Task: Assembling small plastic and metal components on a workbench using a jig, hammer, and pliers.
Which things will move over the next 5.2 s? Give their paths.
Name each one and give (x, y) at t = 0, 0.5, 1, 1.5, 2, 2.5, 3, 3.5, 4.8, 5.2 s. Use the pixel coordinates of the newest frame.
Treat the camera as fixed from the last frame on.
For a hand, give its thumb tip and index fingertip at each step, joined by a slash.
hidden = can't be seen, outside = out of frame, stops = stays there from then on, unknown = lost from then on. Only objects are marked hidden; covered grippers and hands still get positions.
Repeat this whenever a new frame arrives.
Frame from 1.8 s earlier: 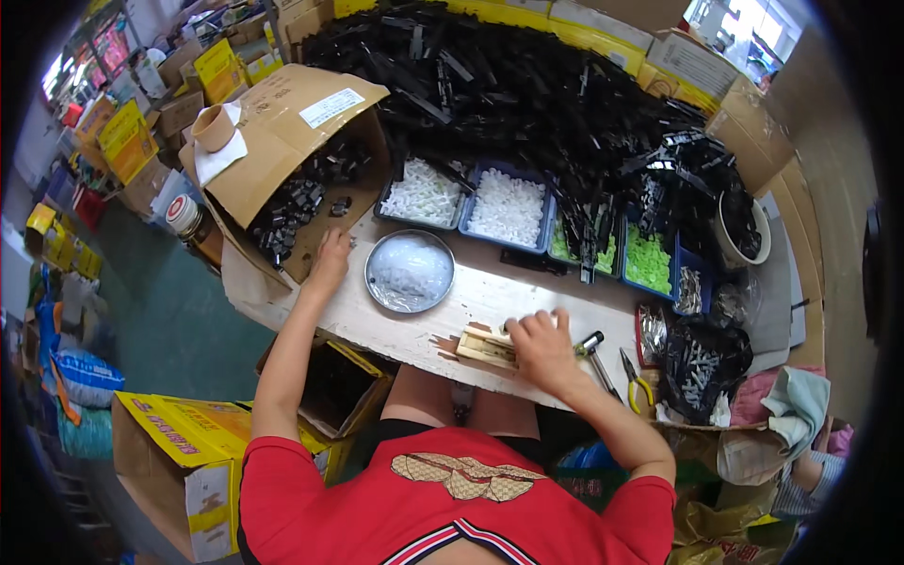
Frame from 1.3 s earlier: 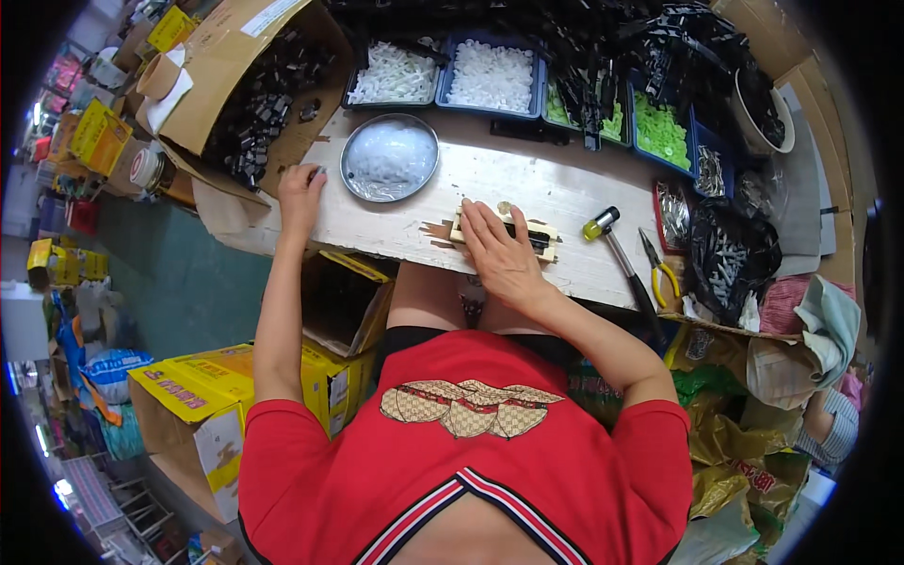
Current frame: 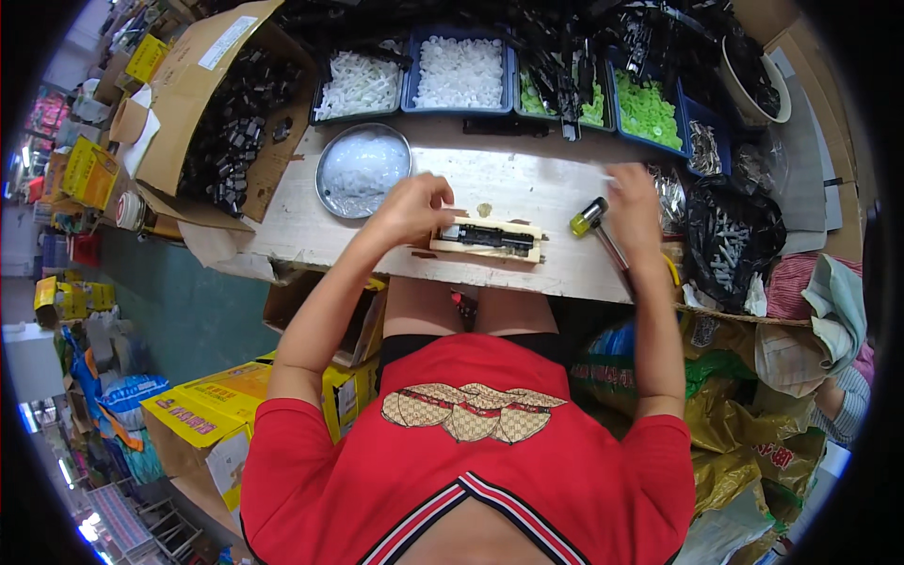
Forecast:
small white plastic gear: hidden hidden (481, 113) (485, 197) (482, 197) (485, 200) (467, 215) hidden hidden hidden
left hand: (448, 211)/(444, 199) (448, 89)/(447, 85) (472, 112)/(476, 108) (475, 188)/(483, 180) (469, 192)/(480, 182) (472, 196)/(483, 186) (465, 222)/(469, 205) (446, 224)/(444, 204) (533, 116)/(529, 111) (536, 130)/(535, 118)
right hand: (615, 190)/(609, 177) (668, 201)/(666, 200) (640, 187)/(640, 183) (501, 201)/(504, 194) (496, 204)/(493, 198) (500, 204)/(494, 198) (481, 213)/(479, 207) (481, 226)/(482, 224) (667, 207)/(668, 209) (667, 205)/(670, 201)

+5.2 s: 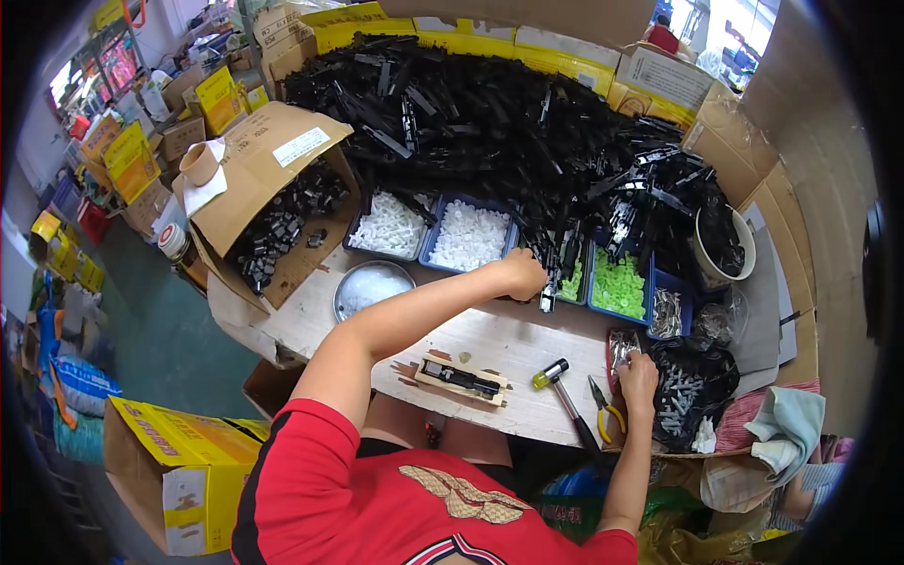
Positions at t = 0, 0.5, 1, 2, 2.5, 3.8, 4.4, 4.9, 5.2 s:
small green plastic gear: hidden (548, 266) (482, 360) (456, 364) (454, 364) (454, 376) (454, 370) hidden hidden
left hand: (525, 295)/(526, 285) (542, 266)/(544, 261) (474, 358)/(479, 351) (449, 365)/(452, 358) (446, 364)/(448, 358) (447, 383)/(455, 366) (449, 380)/(454, 367) (592, 296)/(596, 296) (596, 292)/(596, 295)
right hand: (629, 365)/(632, 361) (633, 351)/(633, 349) (500, 345)/(494, 345) (463, 354)/(461, 356) (457, 357)/(456, 353) (465, 379)/(467, 373) (469, 385)/(465, 376) (624, 367)/(625, 363) (624, 365)/(627, 365)

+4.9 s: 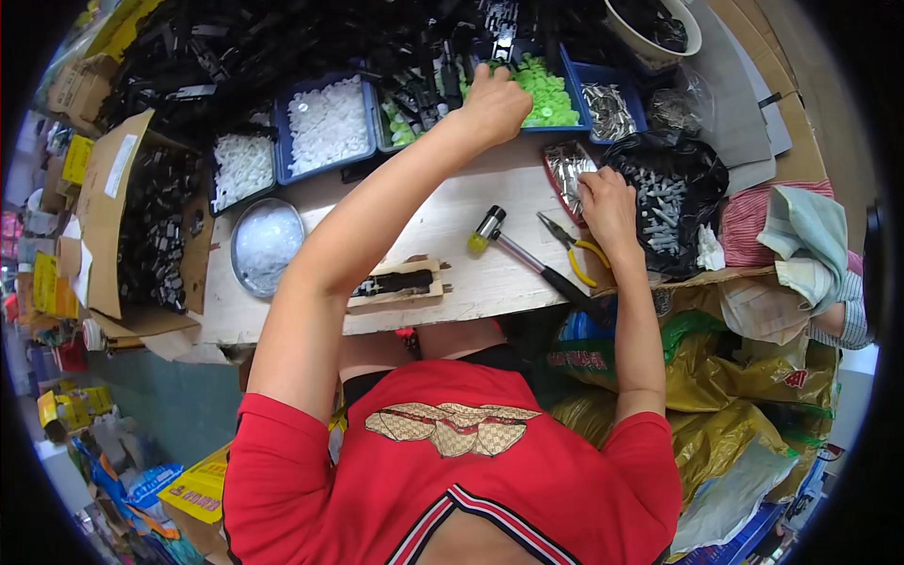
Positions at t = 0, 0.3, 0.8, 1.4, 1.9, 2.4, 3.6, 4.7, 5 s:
small green plastic gear: hidden hidden (468, 151) (381, 265) (375, 279) (392, 296) (383, 291) (381, 285) (381, 283)
left hand: (504, 120)/(509, 118) (509, 113)/(512, 117) (468, 152)/(476, 143) (369, 265)/(377, 257) (368, 282)/(370, 270) (395, 305)/(386, 295) (379, 299)/(375, 294) (384, 287)/(381, 282) (386, 285)/(382, 274)
right hand: (580, 189)/(580, 184) (581, 186)/(584, 185) (580, 175)/(571, 171) (585, 174)/(587, 171) (591, 174)/(591, 171) (492, 214)/(492, 214) (390, 285)/(392, 283) (405, 280)/(399, 274) (469, 225)/(467, 223)

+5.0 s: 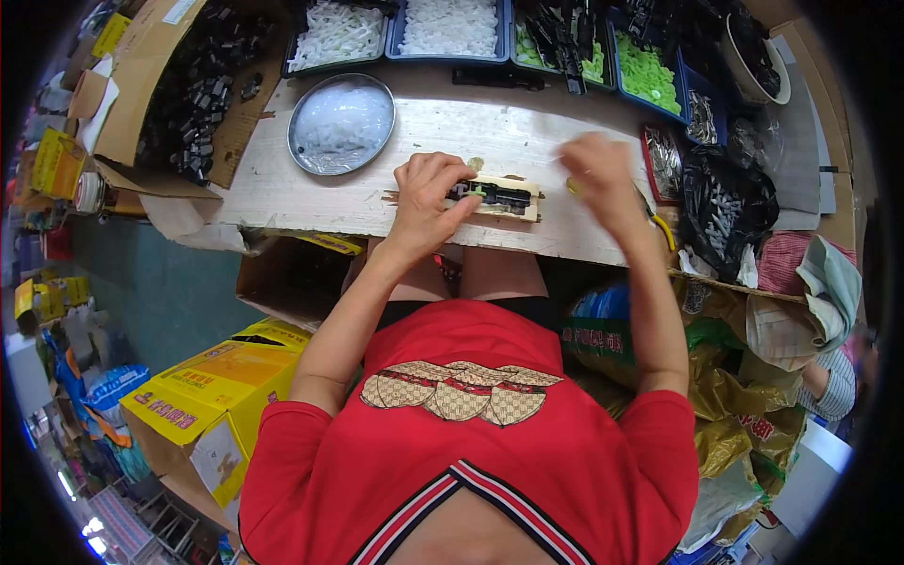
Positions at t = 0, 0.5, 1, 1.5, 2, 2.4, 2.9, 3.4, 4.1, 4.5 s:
thin white plastic lever: hidden hidden hidden (328, 110) (361, 134) (393, 157) (433, 166) (507, 184) (486, 192) (485, 197)
small gray plastic tube: hidden hidden hidden hidden (716, 158) (476, 165) (451, 169) (526, 187) (508, 195) (505, 195)
left hand: (469, 199)/(468, 187) (471, 192)/(471, 178) (374, 33)/(365, 26) (327, 119)/(329, 106) (361, 142)/(364, 136) (378, 151)/(383, 146) (420, 157)/(424, 154) (456, 193)/(457, 172) (472, 202)/(475, 183) (470, 203)/(473, 198)
right hand: (573, 165)/(572, 163) (710, 189)/(718, 176) (710, 176)/(719, 170) (710, 172)/(715, 169) (714, 164)/(719, 153) (499, 182)/(494, 162) (472, 184)/(467, 170) (529, 201)/(526, 185) (521, 200)/(516, 189) (528, 203)/(521, 189)

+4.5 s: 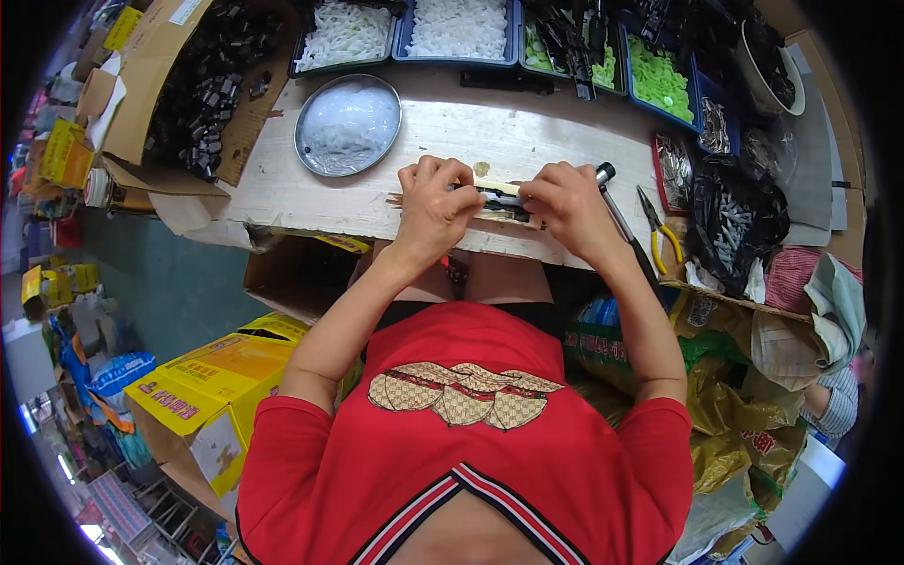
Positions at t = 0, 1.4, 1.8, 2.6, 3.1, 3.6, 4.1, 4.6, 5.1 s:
yellow-faced hammer with black grip: (620, 219) (620, 219) (620, 219) (621, 225) (580, 245) (579, 232) (529, 222) (522, 191) (590, 206)
black plastic housing cover: hidden hidden (553, 128) (484, 199) (478, 199) (478, 199) (478, 199) (478, 199) (503, 206)
left hand: (476, 206)/(479, 202) (472, 213)/(472, 209) (461, 211)/(460, 182) (434, 201)/(466, 177) (445, 204)/(484, 195) (455, 207)/(480, 194) (444, 199)/(466, 153) (495, 249)/(508, 224) (490, 223)/(505, 204)
right hand: (535, 209)/(528, 195) (657, 33)/(646, 18) (543, 139)/(555, 106) (573, 201)/(591, 170) (564, 229)/(563, 208) (554, 221)/(562, 209) (517, 211)/(518, 198) (487, 179)/(492, 174) (567, 190)/(568, 176)

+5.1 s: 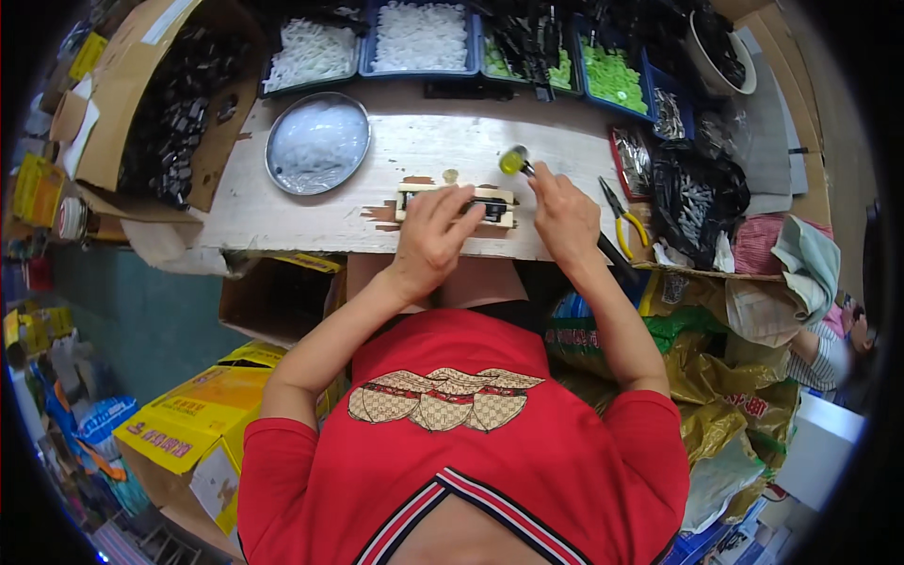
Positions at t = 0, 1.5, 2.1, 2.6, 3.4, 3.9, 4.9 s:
yellow-handled pliers: (621, 215) (505, 181) (492, 200) (518, 219) hidden hidden (639, 234)
long black plastic housing: hidden (422, 172) (412, 187) (383, 292) hidden hidden hidden
black plastic housing cover: (477, 208) (438, 157) (424, 178) (394, 282) hidden hidden hidden
long black plastic housing: hidden hidden hidden hidden (354, 24) (404, 99) (433, 202)
small black end piece: hidden hidden hidden (223, 112) (227, 100) (230, 123) (414, 198)
left hand: (464, 226)/(477, 207) (448, 163)/(450, 144) (432, 182)/(436, 179) (391, 258)/(406, 267) (245, 110)/(233, 104) (257, 136)/(247, 128) (408, 204)/(405, 185)
right hand: (534, 189)/(534, 175) (495, 197)/(500, 185) (485, 216)/(498, 211) (521, 238)/(530, 227) (376, 38)/(374, 24) (445, 114)/(423, 97) (453, 233)/(433, 193)

